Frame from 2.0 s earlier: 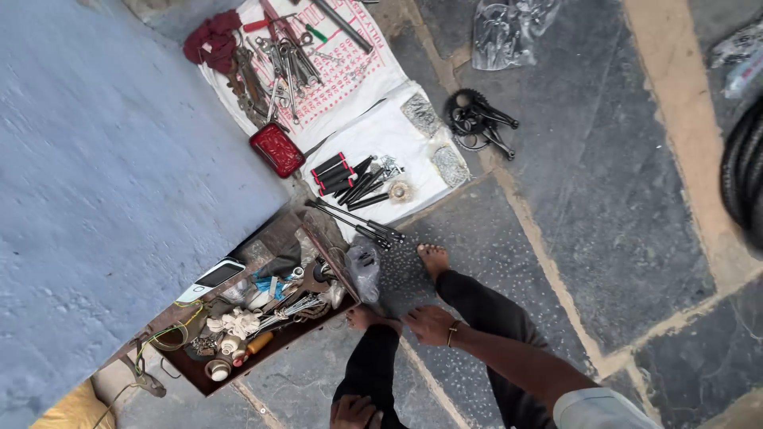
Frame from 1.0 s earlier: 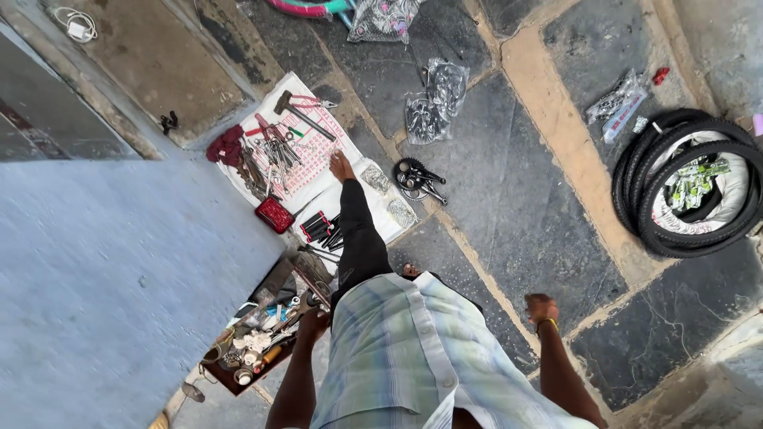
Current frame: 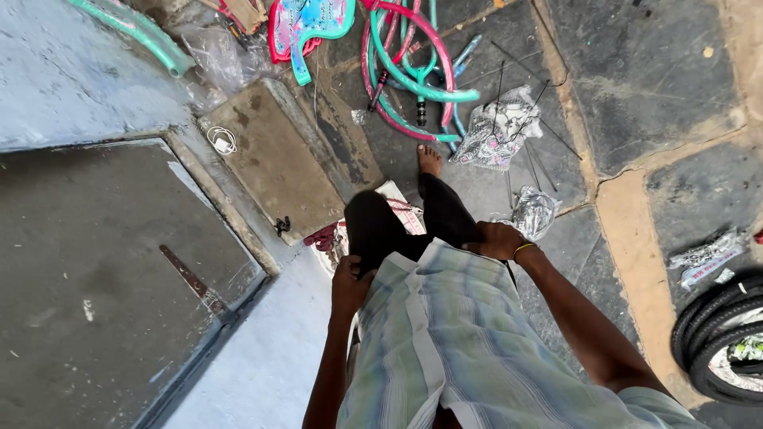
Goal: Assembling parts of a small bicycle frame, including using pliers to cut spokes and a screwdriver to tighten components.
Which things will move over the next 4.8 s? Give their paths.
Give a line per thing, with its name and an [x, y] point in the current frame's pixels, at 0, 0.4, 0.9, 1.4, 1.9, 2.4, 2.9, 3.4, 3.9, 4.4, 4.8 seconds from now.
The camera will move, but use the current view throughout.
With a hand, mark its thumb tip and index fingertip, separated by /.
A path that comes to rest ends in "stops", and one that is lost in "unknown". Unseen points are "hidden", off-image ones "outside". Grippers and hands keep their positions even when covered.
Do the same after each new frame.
teal mudguard in plastic wrap: [411, 83] [411, 83] [411, 83] [411, 83] [411, 83] [502, 31] outside [483, 1] [500, 4] [494, 25] [507, 17]
left hand: [373, 269]/[360, 259] [377, 214]/[384, 214] outside outside outside [471, 21]/outside outside outside [481, 23]/[488, 23] [491, 24]/[496, 24] [493, 15]/[497, 17]
right hand: [470, 244]/[480, 235] [469, 240]/[461, 236] outside outside outside outside [553, 7]/[570, 3] [477, 227]/[475, 229] [383, 213]/[379, 218] [383, 226]/[377, 230] [380, 206]/[376, 226]

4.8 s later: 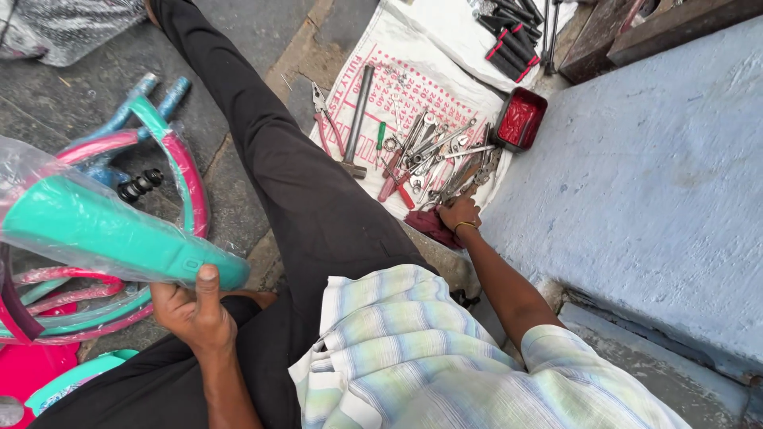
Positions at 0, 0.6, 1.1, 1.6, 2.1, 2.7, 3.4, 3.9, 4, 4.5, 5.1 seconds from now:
teal mudguard in plastic wrap: [107, 232] [137, 270] [111, 242] [133, 250] [184, 244] [157, 235] [142, 232] [56, 222] [50, 216] [74, 219] [79, 222]
maroon rag: [429, 224] [456, 124] [362, 26] [299, 38] stops
flat screwdriver with reddish handle: [396, 160] [396, 160] [396, 160] [396, 160] [396, 160] [396, 160] [403, 150] [283, 155] [220, 201] [181, 247] [189, 257]
left hand: [205, 268]/[188, 258] [164, 286]/[160, 281] [188, 270]/[183, 266] [187, 267]/[187, 268] [189, 257]/[194, 272] [213, 256]/[208, 249] [214, 252]/[212, 245] [110, 253]/[124, 231] [128, 254]/[127, 237] [147, 274]/[140, 248] [86, 279]/[140, 277]
right hand: [438, 208]/[458, 198] [483, 119]/[481, 111] outside/[400, 1] [385, 58]/[394, 50] [436, 203]/[438, 202] [395, 172]/[392, 169] [399, 143]/[405, 151] [317, 168]/[319, 161] [263, 207]/[265, 194] [217, 238]/[223, 219] [227, 255]/[234, 240]

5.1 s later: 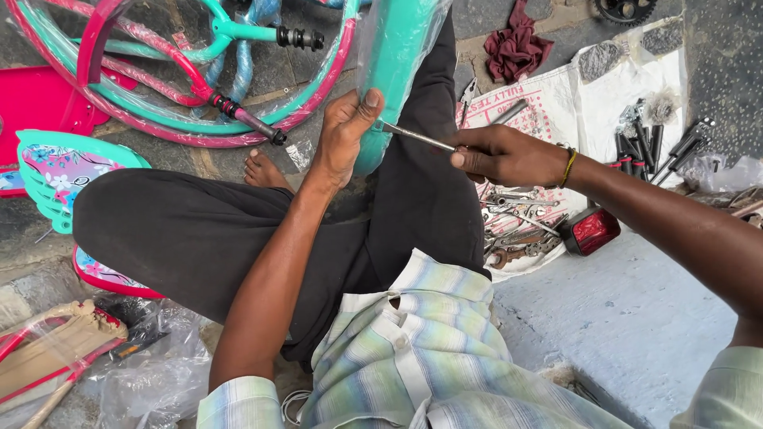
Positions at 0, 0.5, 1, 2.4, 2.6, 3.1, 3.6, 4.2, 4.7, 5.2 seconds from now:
teal mudguard in plastic wrap: [396, 54] [366, 61] [356, 25] [414, 24] [415, 21] [424, 19] [489, 50] [455, 48] [509, 39] [454, 95]
pliers with pink handles: [466, 102] [466, 102] [470, 97] [490, 71] [463, 95] [475, 94] [530, 123] [526, 110] [545, 127] [573, 53]
flat screwdriver with reddish handle: [435, 143] [498, 123] hidden hidden hidden hidden hidden hidden hidden hidden
left hand: [371, 93]/[375, 123] [351, 82]/[365, 100] [355, 83]/[361, 102] [397, 54]/[405, 86] [398, 56]/[408, 88] [416, 92]/[421, 90] [460, 150]/[444, 115] [474, 122]/[452, 99] [495, 153]/[482, 119] [462, 184]/[452, 165]
right hand: [453, 164]/[446, 158] [506, 144]/[506, 136] [452, 122]/[465, 121] [529, 90]/[503, 74] [517, 95]/[492, 80] [532, 97]/[508, 83] [582, 123]/[579, 108] [583, 117]/[588, 114] [578, 137]/[569, 117] [534, 101]/[541, 100]

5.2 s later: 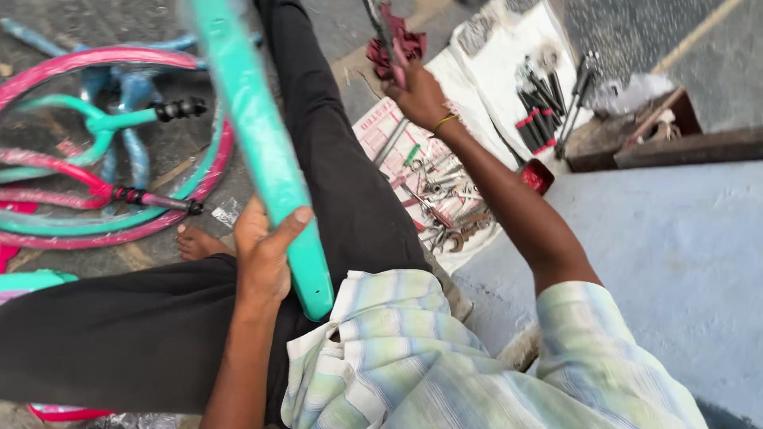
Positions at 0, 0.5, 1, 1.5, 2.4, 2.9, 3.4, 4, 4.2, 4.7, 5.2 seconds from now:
teal mudguard in plastic wrap: [260, 131] [257, 165] [263, 154] [281, 146] [198, 58] [159, 115] [192, 76] [204, 79] [200, 79] [194, 79] [171, 141]
pliers with pink handles: [389, 42] [354, 151] [325, 128] stops
left hand: [307, 210]/[298, 194] [286, 216]/[281, 206] [296, 247]/[289, 229] [312, 240]/[300, 231] [284, 219]/[264, 210] [260, 177]/[253, 174] [243, 138]/[248, 151] [230, 124]/[234, 145] [231, 122]/[234, 142] [213, 147]/[206, 163] [200, 226]/[182, 222]
right hand: [386, 93]/[395, 90] [363, 172]/[368, 175] [403, 180]/[408, 180] [400, 206]/[406, 207] [387, 219]/[390, 222] [409, 160]/[410, 158] [464, 117]/[469, 111] [463, 99]/[465, 102] [397, 139]/[400, 144] [482, 106]/[482, 103] [475, 109]/[477, 107]

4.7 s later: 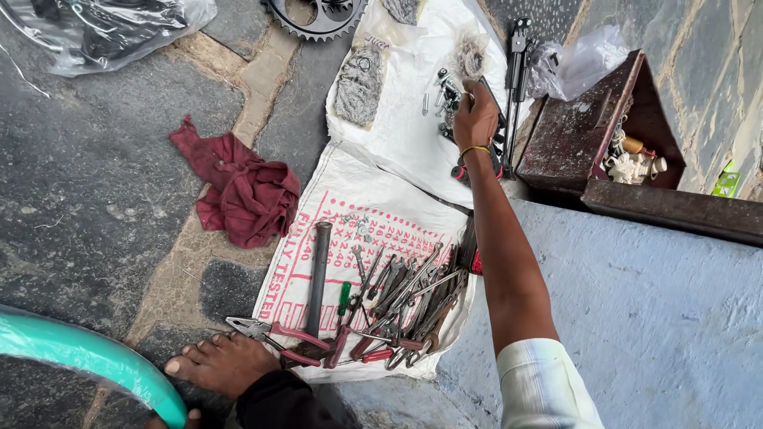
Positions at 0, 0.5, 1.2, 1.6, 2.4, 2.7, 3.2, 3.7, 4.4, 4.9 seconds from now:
teal mudguard in plastic wrap: [66, 349] [102, 355] [89, 375] [93, 349] [97, 306] stops
small metal bolt with nut: hidden hidden hidden hidden [386, 256] outside outside outside outside outside
left hand: [169, 415]/[170, 392] [209, 408]/[185, 405] [204, 420]/[180, 418] [219, 411]/[209, 414] outside/[168, 425] outside outside outside outside outside
right hand: [466, 96]/[464, 90] [453, 94]/[455, 86] [442, 134]/[445, 128] [423, 175]/[426, 173] [403, 256]/[392, 250] outside outside outside outside outside

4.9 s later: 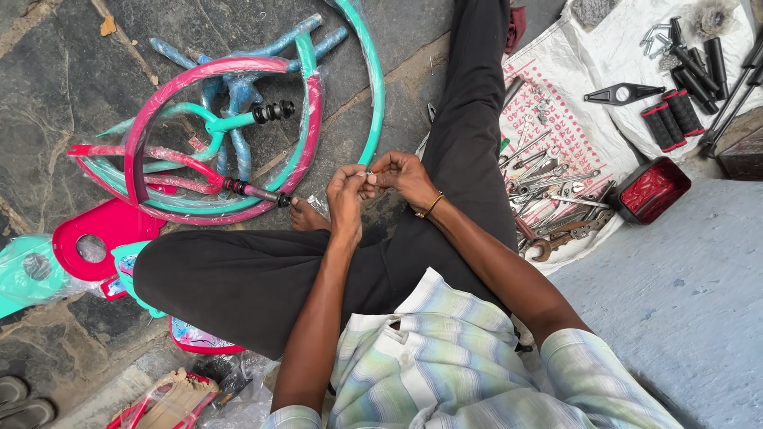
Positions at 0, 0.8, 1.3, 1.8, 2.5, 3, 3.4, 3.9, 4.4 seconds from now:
teal mudguard in plastic wrap: [374, 66] [374, 66] [374, 66] [374, 66] [374, 66] [383, 72] [365, 77] [370, 82] [371, 74]
small metal bolt with nut: [367, 176] [367, 175] [364, 179] [369, 178] [421, 139] [400, 146] [387, 149] [385, 153] hidden
left hand: [357, 168]/[363, 171] [354, 167]/[362, 176] [357, 169]/[363, 170] [364, 175]/[367, 173] [368, 163]/[357, 157] [379, 174]/[376, 169] [382, 170]/[378, 138] [383, 179]/[378, 147] [387, 164]/[368, 179]
right hand: [371, 178]/[373, 174] [364, 179]/[366, 174] [365, 180]/[368, 175] [374, 175]/[372, 168] [422, 136]/[416, 133] [398, 144]/[397, 142] [390, 146]/[386, 147] [387, 148]/[384, 150] [384, 155]/[380, 157]

